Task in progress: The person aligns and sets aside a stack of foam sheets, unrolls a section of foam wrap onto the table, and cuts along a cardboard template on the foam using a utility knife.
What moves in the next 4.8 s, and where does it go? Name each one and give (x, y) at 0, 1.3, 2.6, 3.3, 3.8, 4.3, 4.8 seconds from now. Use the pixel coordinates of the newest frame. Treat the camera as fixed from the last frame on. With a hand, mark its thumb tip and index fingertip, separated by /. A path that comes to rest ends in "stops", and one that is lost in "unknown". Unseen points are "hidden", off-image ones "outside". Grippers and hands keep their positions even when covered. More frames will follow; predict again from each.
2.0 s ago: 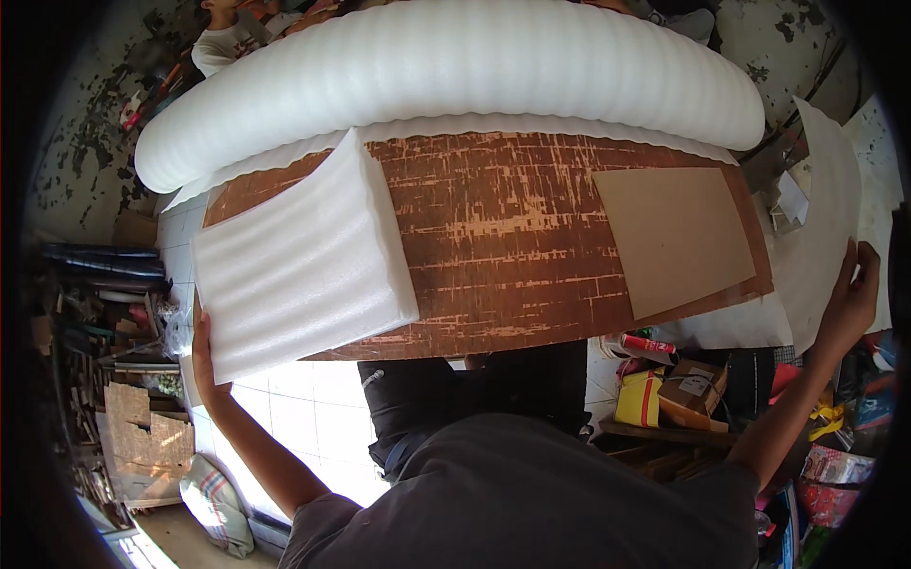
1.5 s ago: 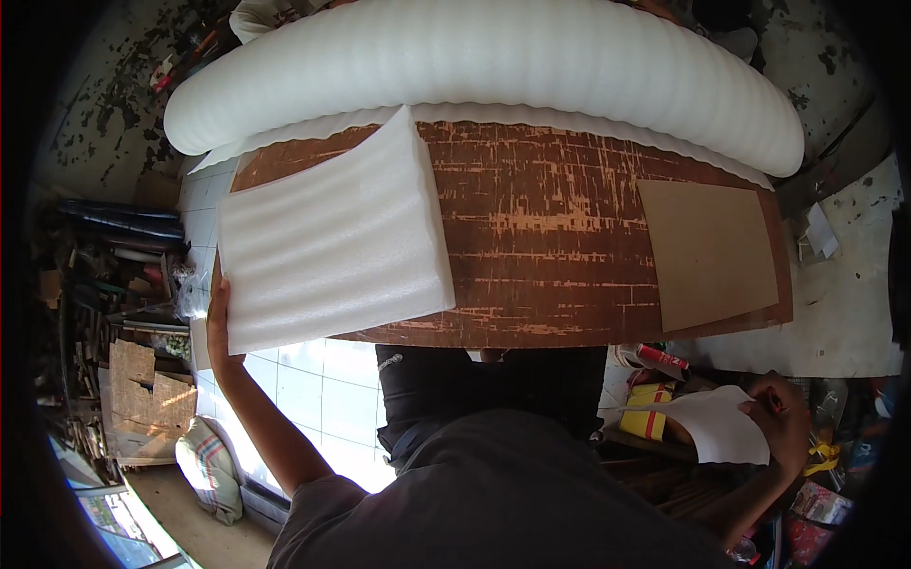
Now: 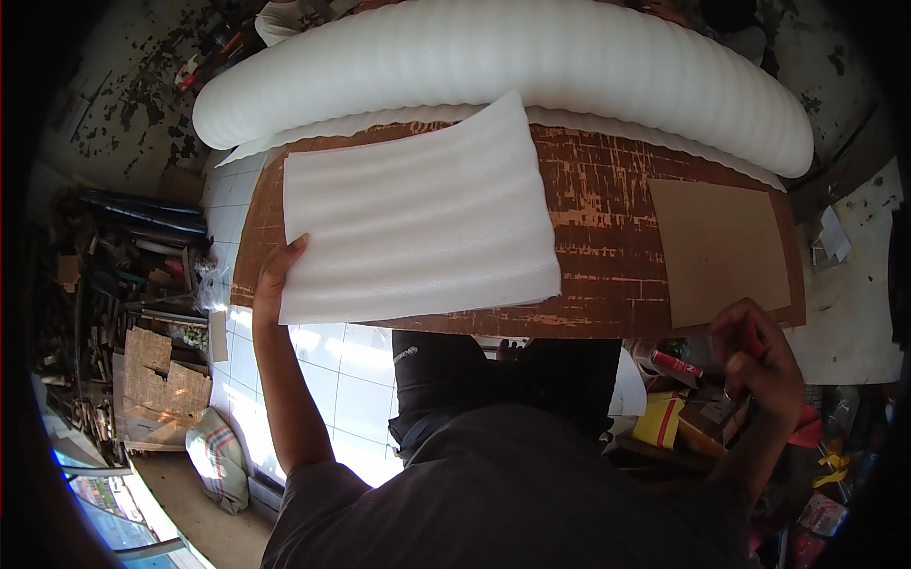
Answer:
stack of white foam sheets: (420, 225) (481, 213) (469, 214) stops
red utility knife: (752, 341) hidden (678, 241) stops
left hand: (299, 238)/(311, 231) (477, 304)/(485, 252) (475, 269)/(478, 235) (485, 279)/(483, 237) (485, 267)/(480, 234) (485, 274)/(482, 235) (487, 277)/(483, 235)
right hand: (725, 361)/(720, 337) (663, 230)/(680, 216) (532, 298)/(529, 244) (534, 280)/(530, 244) (544, 281)/(537, 262) (545, 282)/(537, 266) (540, 297)/(537, 275)

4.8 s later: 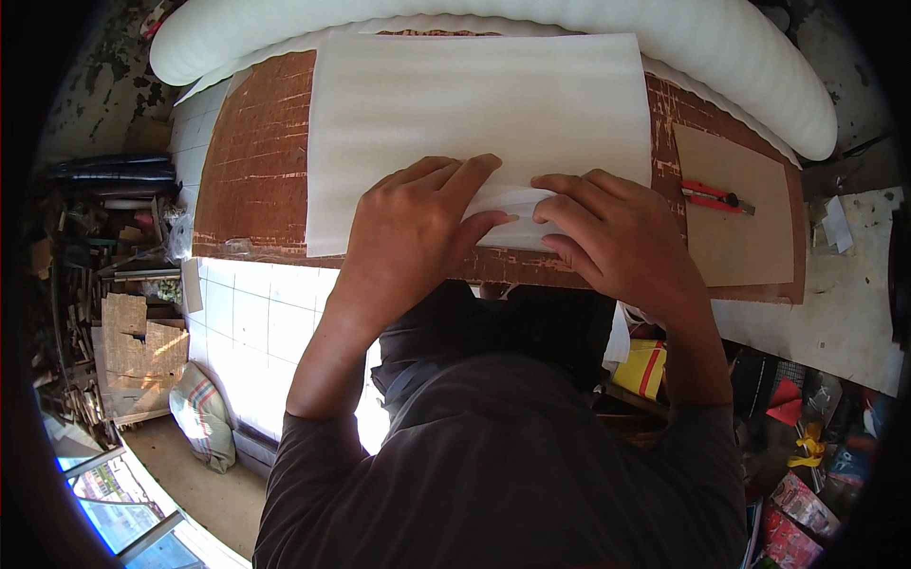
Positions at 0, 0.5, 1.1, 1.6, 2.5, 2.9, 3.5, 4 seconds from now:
left hand: (494, 213)/(493, 162) (493, 220)/(495, 162) (491, 221)/(497, 160) (495, 230)/(504, 159) (491, 232)/(507, 158) (493, 228)/(505, 158) (486, 241)/(517, 158) (491, 229)/(516, 149)

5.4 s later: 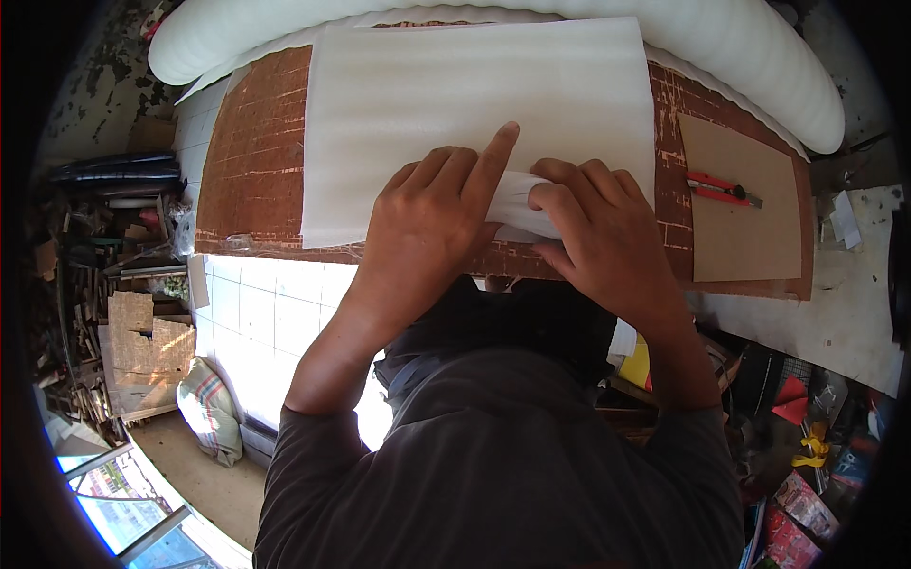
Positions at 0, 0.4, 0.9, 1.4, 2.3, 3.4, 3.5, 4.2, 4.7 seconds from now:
stack of white foam sheets: (480, 124) (480, 121) (478, 123) (471, 124) (448, 141) (340, 305) (338, 303) hidden hidden
left hand: (481, 224)/(518, 122) (481, 221)/(515, 117) (483, 238)/(495, 138) (357, 146)/(327, 136) (340, 189)/(330, 164) (345, 312)/(340, 321) (348, 305)/(342, 315) (355, 287)/(350, 297) (342, 286)/(339, 293)
right hand: (547, 238)/(541, 198) (550, 226)/(541, 200) (549, 233)/(534, 201) (552, 254)/(554, 222) (552, 256)/(591, 199) (589, 228)/(606, 163) (589, 230)/(606, 164) (593, 240)/(611, 176) (590, 238)/(604, 173)

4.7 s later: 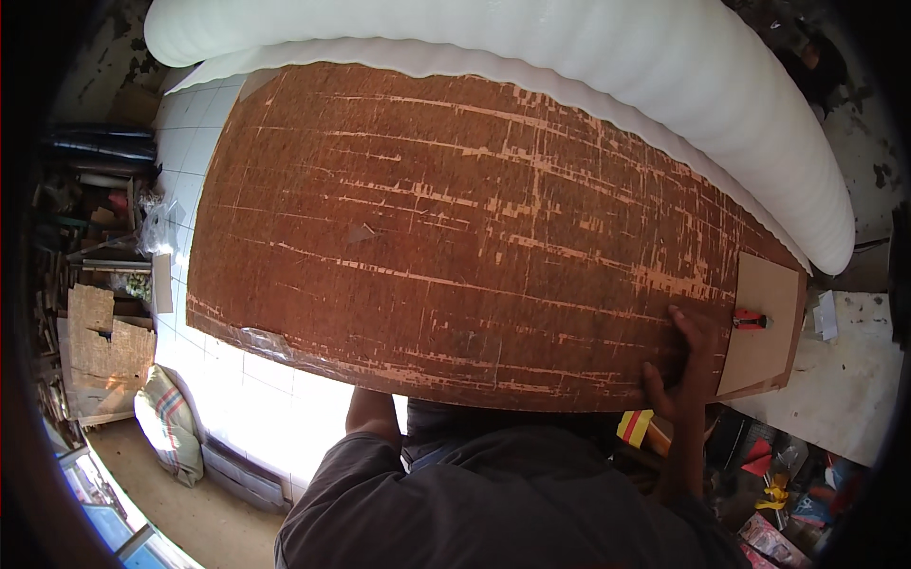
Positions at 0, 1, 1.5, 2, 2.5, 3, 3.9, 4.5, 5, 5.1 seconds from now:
large roll of white foam wrap: (584, 31) (584, 31) (584, 31) (592, 24) (639, 87) (654, 163) (677, 211) (707, 120) (770, 108) (785, 120)
brown cardboard template: (759, 324) (759, 324) (759, 324) (758, 322) (749, 332) (749, 365) (738, 388) (748, 367) (758, 378) (767, 385)
red utility knife: (752, 320) (744, 314) (730, 329) (712, 401) (704, 403) (711, 406) (717, 433) (724, 434) (727, 441) (729, 444)
left hand: (329, 329)/(323, 333) (258, 181)/(242, 123) (624, 153)/(671, 139) (607, 132)/(640, 126) (624, 209)/(673, 208) (662, 341)/(704, 328) (621, 373)/(622, 322) (679, 243)/(719, 152) (585, 328)/(616, 280) (582, 341)/(618, 296)
right hand: (649, 362)/(679, 312) (735, 334)/(746, 307) (730, 333)/(731, 320) (710, 401)/(727, 373) (698, 409)/(718, 376) (711, 404)/(723, 396) (739, 408)/(728, 414) (750, 415)/(741, 413) (752, 425)/(747, 423) (756, 433)/(752, 430)

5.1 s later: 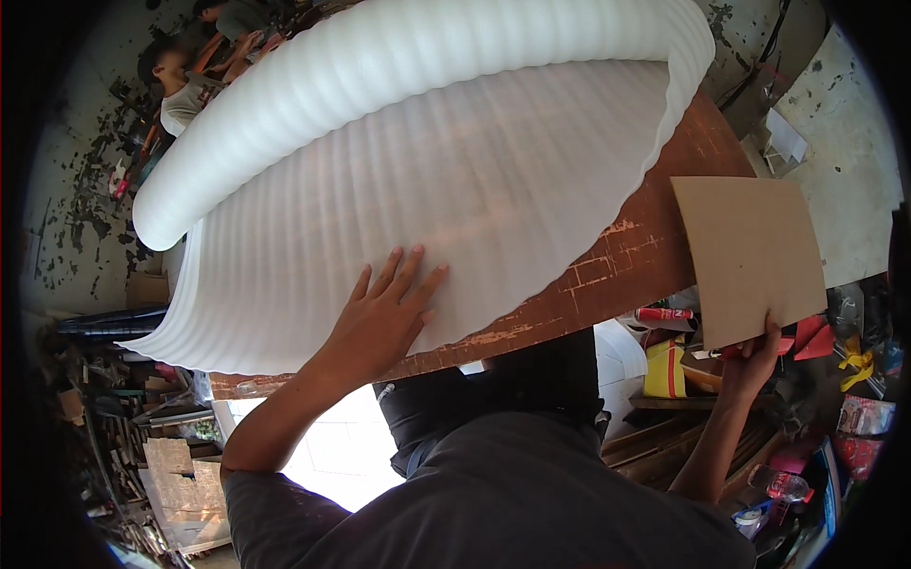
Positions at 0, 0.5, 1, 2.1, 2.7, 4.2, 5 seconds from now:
large roll of white foam wrap: (406, 46) (365, 69) (365, 69) (365, 69) (365, 69) (374, 71) (426, 72)
brown cardboard template: (749, 256) (852, 220) (644, 226) (624, 216) stops
red utility knife: (747, 347) (764, 306) (781, 241) (654, 166) (703, 181) stops
left hand: (428, 316)/(442, 268) (467, 332)/(484, 280) (433, 313)/(431, 264) (407, 318)/(389, 271) (407, 318)/(390, 271) (325, 273)/(291, 246) (360, 265)/(320, 237)
right hand: (771, 317)/(765, 316) (843, 321)/(838, 316) (753, 242)/(741, 216) (633, 189)/(654, 156) (713, 148)/(729, 121) (811, 167)/(806, 169) (803, 200)/(799, 207)

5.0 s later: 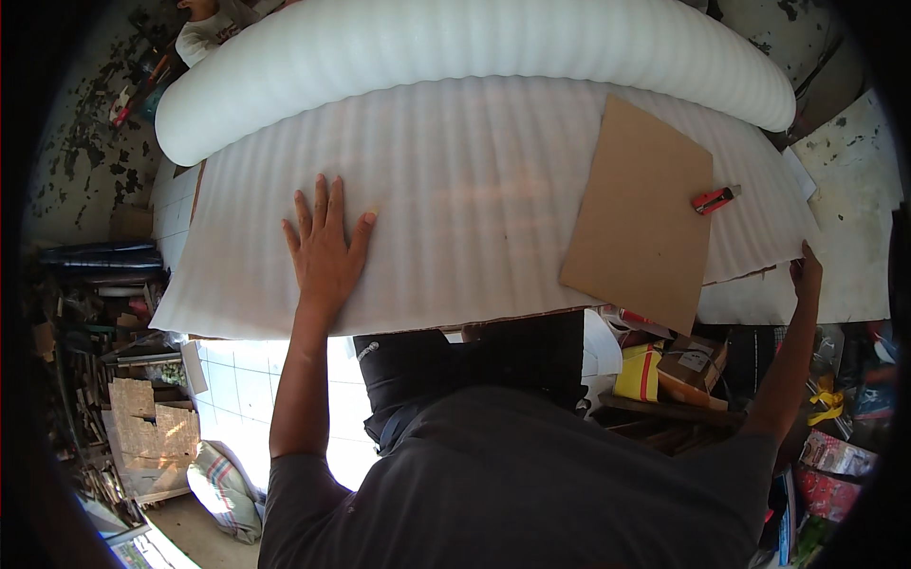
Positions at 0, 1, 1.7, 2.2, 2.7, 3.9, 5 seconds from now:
large roll of white foam wrap: (470, 36) (465, 41) (461, 24) (458, 21) (458, 21) outside outside
left hand: (368, 216)/(329, 182) (375, 210)/(339, 171) (369, 169)/(344, 134) (372, 174)/(347, 139) (372, 175)/(348, 141) (388, 46)/(379, 24) (349, 105)/(331, 53)
right hand: (801, 236)/(795, 241) (787, 238)/(782, 247) (782, 235)/(778, 241) (659, 243)/(673, 206) (500, 263)/(513, 207) unknown

